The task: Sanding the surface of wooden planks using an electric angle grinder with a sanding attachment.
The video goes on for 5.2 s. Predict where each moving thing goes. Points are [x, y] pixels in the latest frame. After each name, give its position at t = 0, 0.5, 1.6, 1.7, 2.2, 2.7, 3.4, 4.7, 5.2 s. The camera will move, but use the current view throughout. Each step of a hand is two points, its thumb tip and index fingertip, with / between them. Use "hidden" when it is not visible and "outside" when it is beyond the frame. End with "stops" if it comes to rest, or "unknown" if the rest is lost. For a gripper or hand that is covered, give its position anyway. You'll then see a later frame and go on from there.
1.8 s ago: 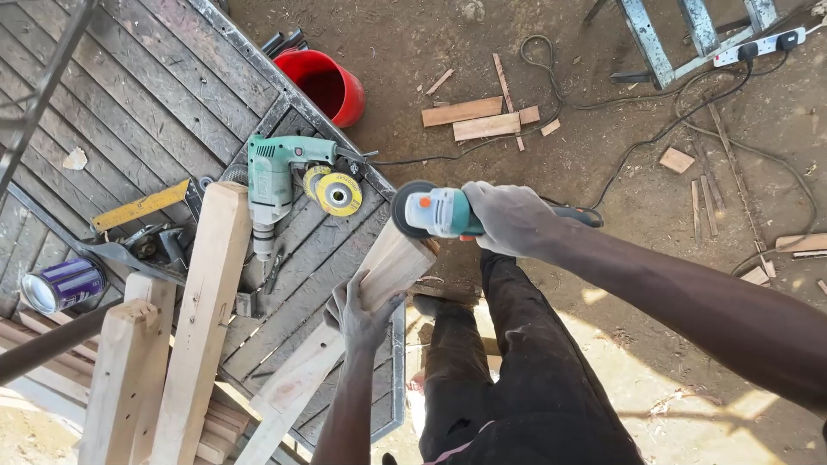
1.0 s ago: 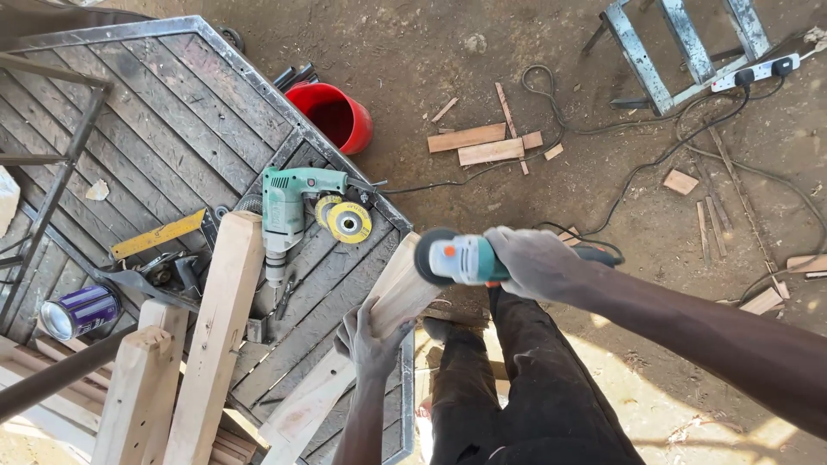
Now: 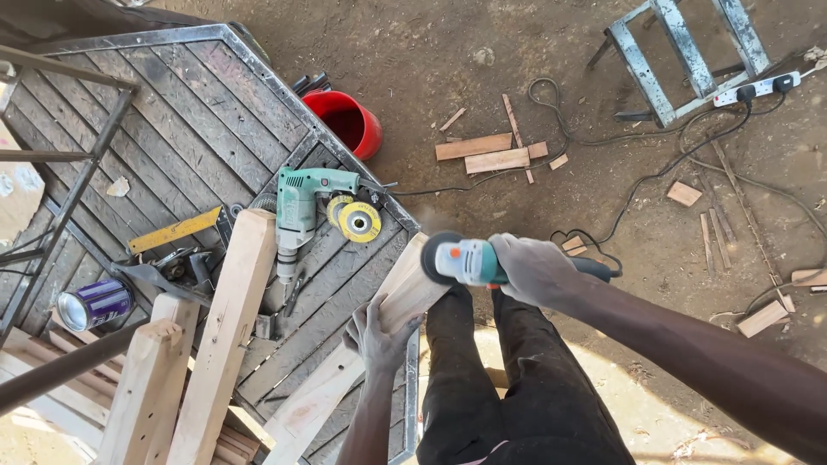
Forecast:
teal and white angle grinder: [491, 262] [541, 265] [536, 275] [530, 271] [513, 268] [504, 232] [500, 233] [497, 227] [493, 241]
left hand: [421, 318]/[386, 297] [404, 340]/[363, 304] [408, 327]/[366, 291] [391, 320]/[365, 297] [411, 336]/[388, 299] [409, 337]/[388, 297] [412, 339]/[390, 298] stops
right hand: [510, 283]/[498, 251] [537, 296]/[551, 264] [534, 307]/[540, 273] [528, 303]/[539, 271] [522, 295]/[527, 267] [506, 263]/[519, 231] [518, 258]/[507, 226] [517, 252]/[504, 219] [515, 263]/[500, 230]

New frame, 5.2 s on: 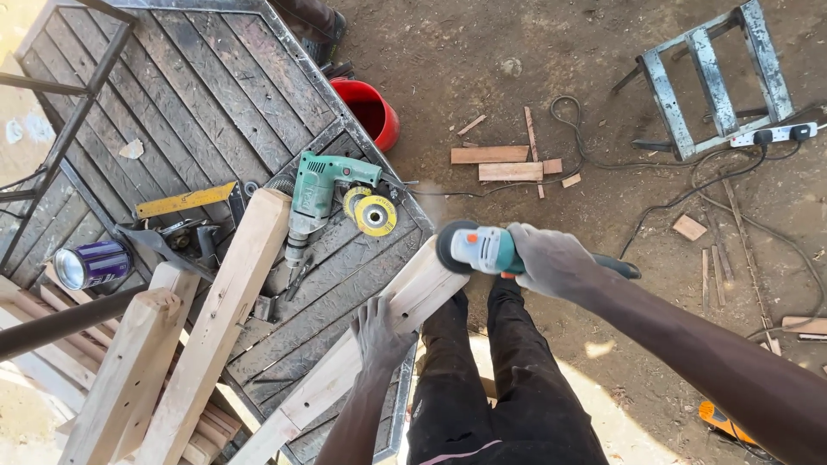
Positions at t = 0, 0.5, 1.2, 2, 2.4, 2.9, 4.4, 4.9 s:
teal and white angle grinder: [505, 252] [520, 279] [521, 282] [512, 271] [516, 260] [509, 241] [507, 234] [518, 272]
right hand: [524, 276]/[514, 242] [542, 302]/[531, 271] [541, 305]/[531, 271] [532, 292]/[519, 258] [535, 285]/[522, 249] [528, 262]/[516, 230] [525, 261]/[517, 225] [536, 294]/[525, 259]

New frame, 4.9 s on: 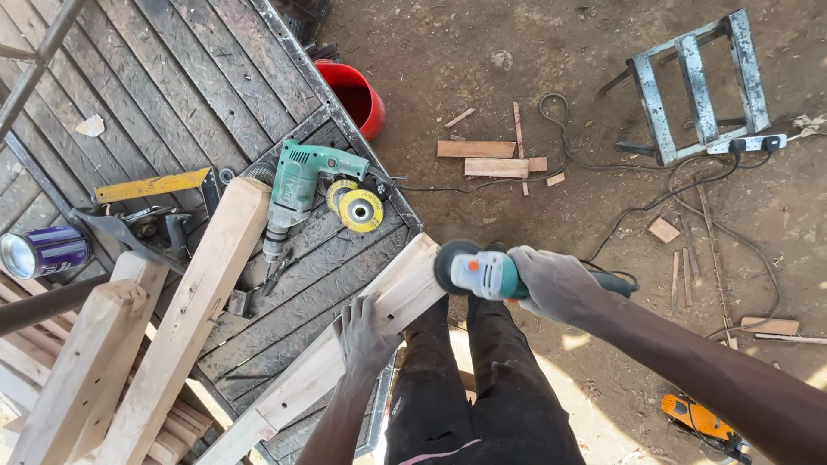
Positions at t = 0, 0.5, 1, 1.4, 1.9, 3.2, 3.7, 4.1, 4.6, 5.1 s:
teal and white angle grinder: [505, 275] [523, 274] [587, 292] [559, 304] [542, 307] [494, 275] [477, 280] [489, 290] [478, 281] [502, 292]
pale notched wooden beam: [329, 355] [334, 352] [340, 356] [326, 347] [325, 331] [320, 355] [315, 354] [306, 367] stops
left hand: [393, 338]/[379, 296] [400, 338]/[378, 298] [402, 345]/[381, 304] [379, 316]/[364, 276] [370, 317]/[347, 272] [409, 309]/[364, 296] [407, 310]/[362, 297] [406, 312]/[361, 297] stops
right hand: [523, 298]/[513, 262] [533, 302]/[529, 262] [575, 325]/[597, 294] [549, 337]/[564, 302] [541, 343]/[551, 306] [502, 311]/[509, 277] [477, 316]/[491, 286] [487, 324]/[501, 298] [467, 315]/[490, 287] [489, 326]/[517, 304]

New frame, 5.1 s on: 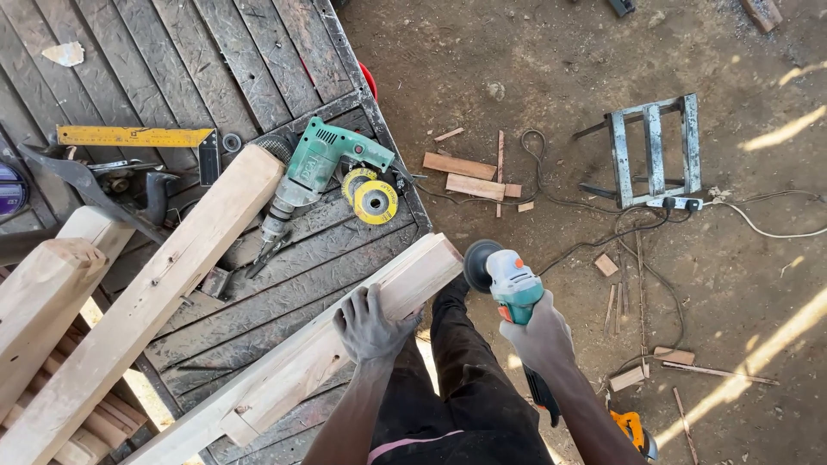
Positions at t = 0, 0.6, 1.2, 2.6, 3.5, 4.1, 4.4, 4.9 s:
teal and white angle grinder: [519, 294] [500, 290] [496, 289] [499, 281] [517, 300] [520, 297] [505, 294] [494, 272]
right hand: [506, 325]/[531, 307] [490, 319]/[512, 298] [479, 320]/[505, 301] [484, 311]/[508, 290] [501, 332]/[525, 314] [504, 328]/[529, 309] [495, 325]/[517, 305] [487, 308]/[507, 284]

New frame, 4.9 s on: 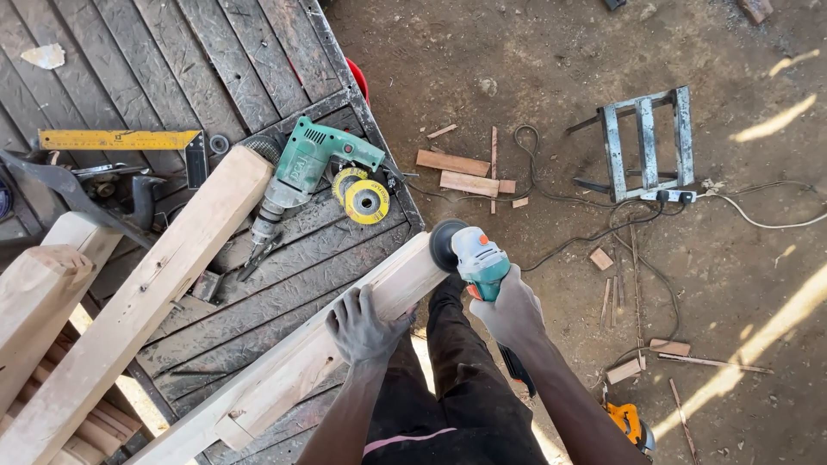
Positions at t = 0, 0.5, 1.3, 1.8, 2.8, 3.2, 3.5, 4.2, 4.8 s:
teal and white angle grinder: [486, 271] [534, 312] [523, 320] [479, 283] [488, 278] [489, 297] [499, 319] [491, 297] [478, 279]
pale notched wooden beam: [304, 357] [310, 355] [322, 338] [317, 342] [315, 343] [314, 344] [315, 345] [321, 340] [332, 328]
left hand: [414, 311]/[369, 287] [410, 312]/[364, 288] [380, 296]/[361, 284] [388, 297]/[360, 293] stops
right hand: [479, 307]/[499, 283] [517, 345]/[535, 331] [504, 357]/[529, 337] [469, 317]/[491, 295] [474, 310]/[498, 291] [477, 327]/[501, 310] [487, 349]/[511, 334] [484, 329]/[505, 311] [473, 315]/[489, 297]

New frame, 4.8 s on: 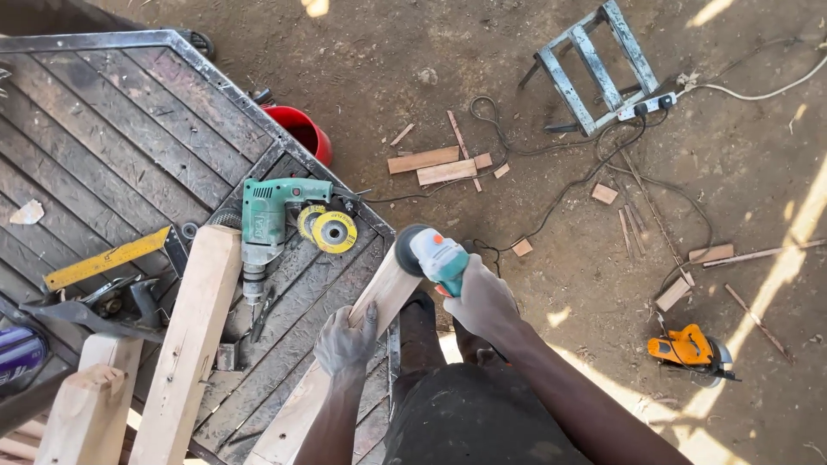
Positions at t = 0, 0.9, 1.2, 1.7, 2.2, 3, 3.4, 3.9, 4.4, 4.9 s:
teal and white angle grinder: [447, 265] [446, 269] [516, 272] [525, 253] [512, 240] [506, 233] [508, 236] [501, 232] stops
pale notched wooden beam: [336, 357] [354, 330] [351, 332] [367, 317] [380, 310] [388, 298] [388, 296] [395, 291] stops
left hand: [374, 306]/[353, 313] [365, 301]/[351, 311] [365, 301]/[350, 310] [413, 297]/[363, 275] [422, 291]/[390, 267] stops
right hand: [453, 300]/[464, 278] [446, 302]/[466, 277] [517, 309]/[523, 274] [519, 276]/[510, 261] [512, 259]/[506, 247] [509, 252]/[500, 242] [515, 256]/[498, 243] [506, 251]/[495, 238] stops

